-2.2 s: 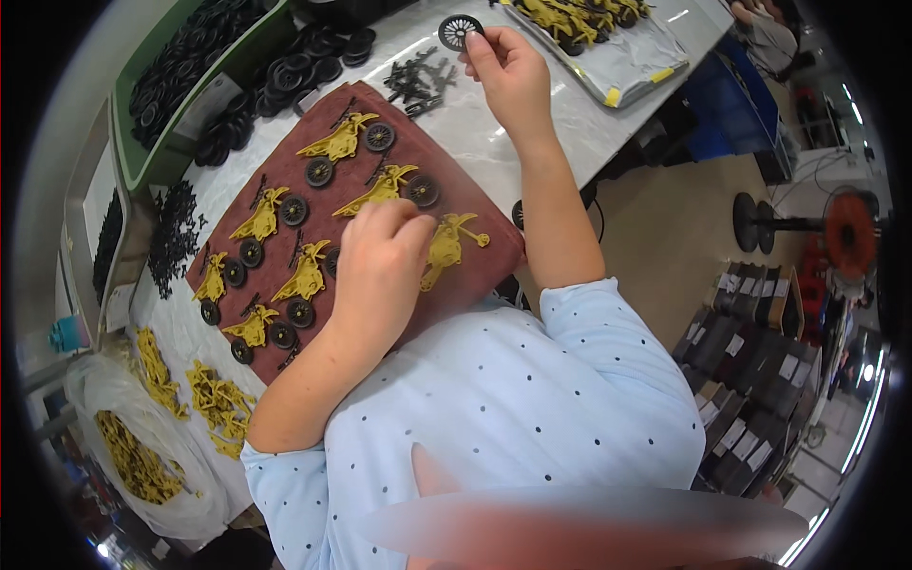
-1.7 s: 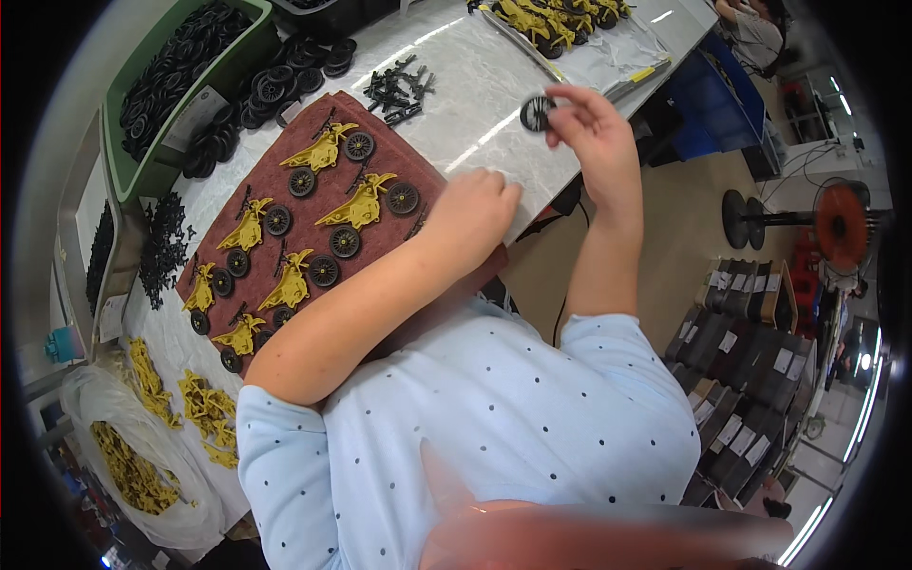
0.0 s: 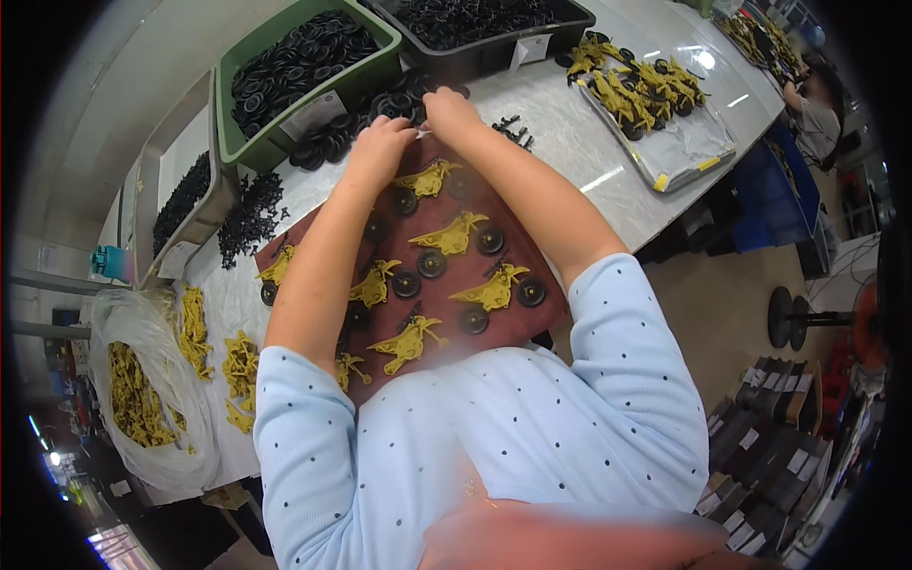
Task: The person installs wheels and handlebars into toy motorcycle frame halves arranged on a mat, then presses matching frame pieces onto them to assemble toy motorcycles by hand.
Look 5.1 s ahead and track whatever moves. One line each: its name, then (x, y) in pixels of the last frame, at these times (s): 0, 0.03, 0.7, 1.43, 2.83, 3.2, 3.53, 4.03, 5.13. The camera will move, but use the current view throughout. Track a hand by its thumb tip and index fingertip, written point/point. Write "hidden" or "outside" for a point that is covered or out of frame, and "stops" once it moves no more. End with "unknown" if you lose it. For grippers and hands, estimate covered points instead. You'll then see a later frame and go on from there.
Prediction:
black spoked toy wheel: hidden hidden (366, 275) (400, 366) stops
black spoked toy wheel: hidden hidden (455, 322) (441, 343) stops
black spoked toy wheel: hidden hidden hidden hidden (350, 251) (358, 371) (364, 376) (358, 377) (366, 377)
left hand: (398, 144)/(409, 135) (405, 143)/(415, 133) (365, 291)/(366, 254) (406, 384)/(393, 359) (316, 388)/(303, 376) (329, 406)/(318, 395) (337, 409)/(328, 399) (332, 404)/(323, 393) (343, 405)/(327, 393)
right hand: (429, 124)/(435, 108) (426, 126)/(433, 105) (468, 332)/(441, 302) (457, 332)/(443, 311) (362, 238)/(348, 233) (366, 372)/(347, 358) (376, 374)/(361, 361) (384, 383)/(358, 362) (392, 385)/(372, 367)

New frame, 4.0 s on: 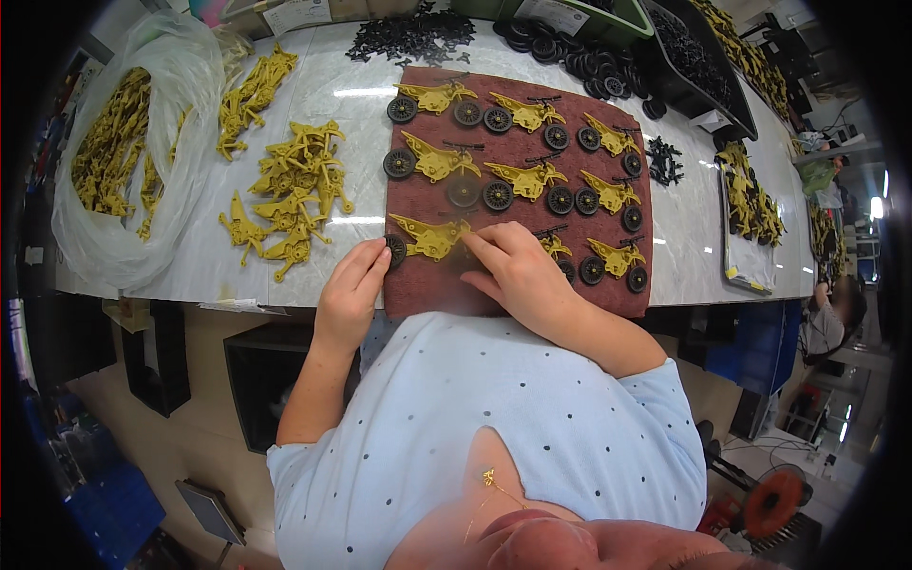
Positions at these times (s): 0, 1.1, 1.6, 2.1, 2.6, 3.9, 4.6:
handful of small black plastic parts: hidden hidden hidden hidden (420, 35) (411, 77) (435, 78)
left hand: (380, 268)/(386, 250) (395, 276)/(392, 251) (395, 280)/(387, 248) (396, 265)/(383, 229) (408, 52)/(427, 39) (410, 46)/(421, 57) (432, 59)/(434, 73)
right hand: (474, 278)/(467, 239) (471, 284)/(467, 254) (470, 283)/(465, 251) (474, 259)/(475, 232) (484, 160)/(486, 153) (436, 58)/(431, 59) (452, 72)/(446, 63)

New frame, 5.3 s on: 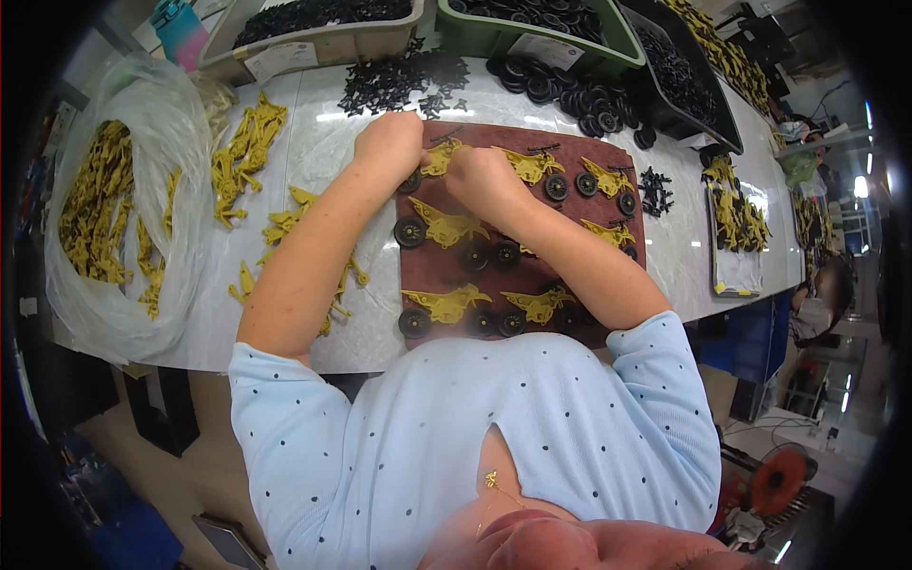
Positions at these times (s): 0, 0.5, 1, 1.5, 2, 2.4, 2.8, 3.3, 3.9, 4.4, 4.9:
left hand: (422, 159)/(408, 148) (425, 147)/(423, 135) (425, 154)/(415, 133) (492, 95)/(486, 144) (524, 139)/(515, 149) (511, 153)/(505, 145) (504, 154)/(502, 148) (505, 155)/(505, 148) (508, 153)/(507, 145) (544, 134)/(533, 130) (622, 159)/(609, 162)
right hand: (452, 172)/(457, 175) (443, 172)/(452, 165) (468, 153)/(485, 172) (484, 146)/(475, 131) (521, 156)/(521, 147) (542, 176)/(542, 170) (534, 185)/(535, 182) (536, 186)/(537, 185) (542, 179)/(545, 185) (541, 144)/(552, 136) (613, 172)/(606, 162)

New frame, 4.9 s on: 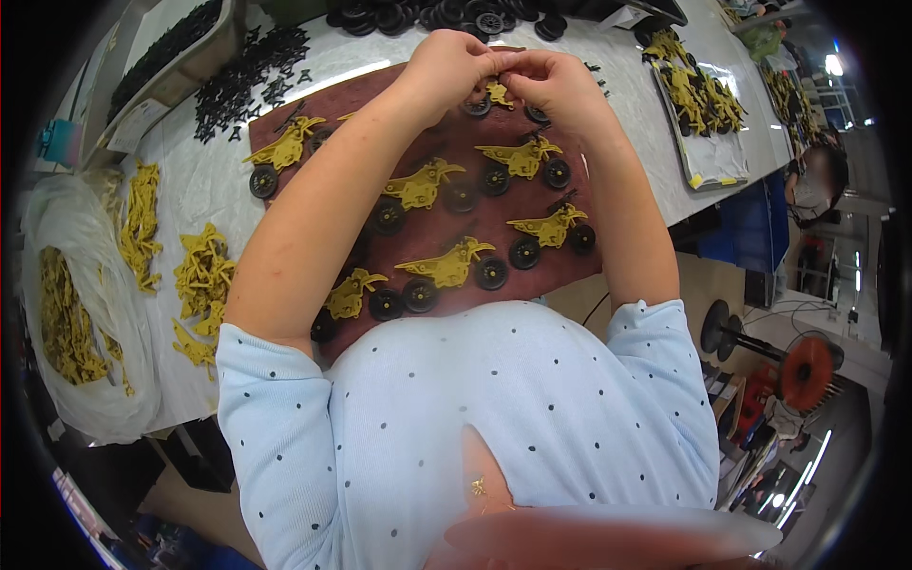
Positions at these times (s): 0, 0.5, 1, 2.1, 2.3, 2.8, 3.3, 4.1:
left hand: (511, 59)/(499, 68) (523, 72)/(521, 76) (517, 81)/(515, 89) (486, 74)/(483, 71) (488, 80)/(483, 73) (490, 87)/(481, 74) stops
right hand: (501, 78)/(492, 69) (530, 84)/(529, 82) (527, 95)/(521, 82) (502, 108)/(504, 108) (506, 112)/(504, 113) (510, 107)/(521, 111) (520, 109)/(532, 104) (520, 106)/(528, 105)

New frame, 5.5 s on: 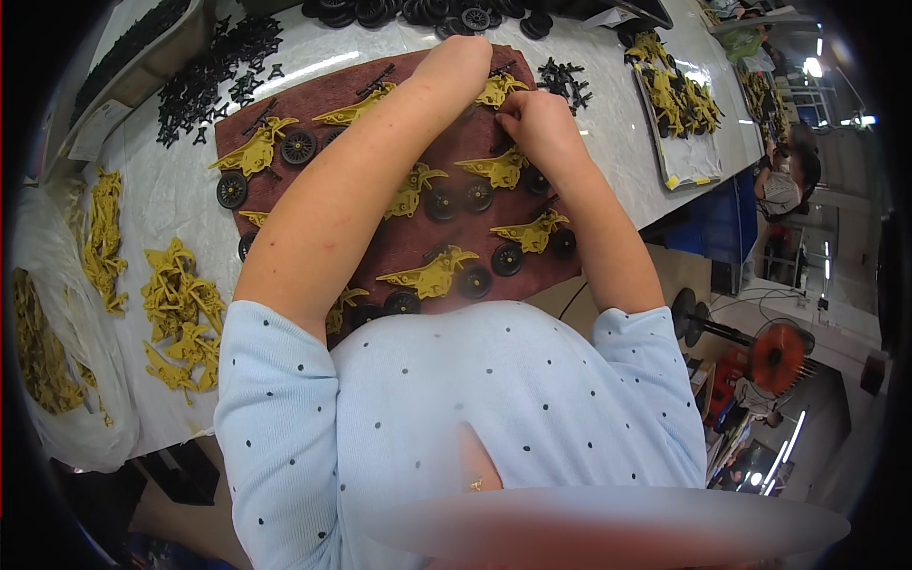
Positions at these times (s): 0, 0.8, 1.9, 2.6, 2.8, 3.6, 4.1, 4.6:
left hand: (477, 75)/(465, 71) (474, 81)/(463, 75) (476, 75)/(474, 72) (497, 176)/(495, 164) (495, 177)/(498, 170) (506, 177)/(494, 172) (512, 174)/(494, 173) (528, 141)/(514, 150)
right hand: (503, 115)/(505, 110) (500, 108)/(507, 108) (511, 105)/(514, 108) (534, 142)/(533, 129) (533, 140)/(528, 128) (515, 146)/(518, 136) (509, 141)/(522, 131) (522, 124)/(526, 119)

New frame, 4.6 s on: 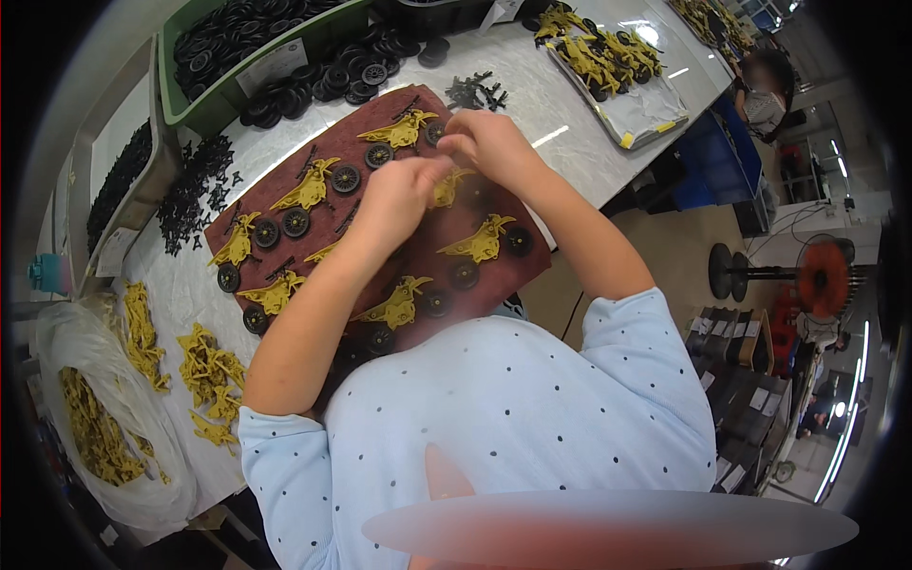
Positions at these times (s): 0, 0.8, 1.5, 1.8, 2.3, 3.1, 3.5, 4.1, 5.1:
left hand: (442, 163)/(441, 174) (391, 196)/(397, 189) (428, 199)/(429, 191) (436, 199)/(429, 187) (419, 206)/(423, 196) (341, 150)/(369, 167) (316, 183)/(348, 205) (323, 208)/(336, 233) (348, 229)/(334, 232)
right hand: (441, 149)/(446, 142) (427, 190)/(428, 180) (465, 204)/(470, 206) (463, 206)/(472, 209) (458, 207)/(471, 209) (363, 220)/(350, 198) (348, 224)/(345, 216) (352, 219)/(346, 205) (385, 246)/(380, 233)

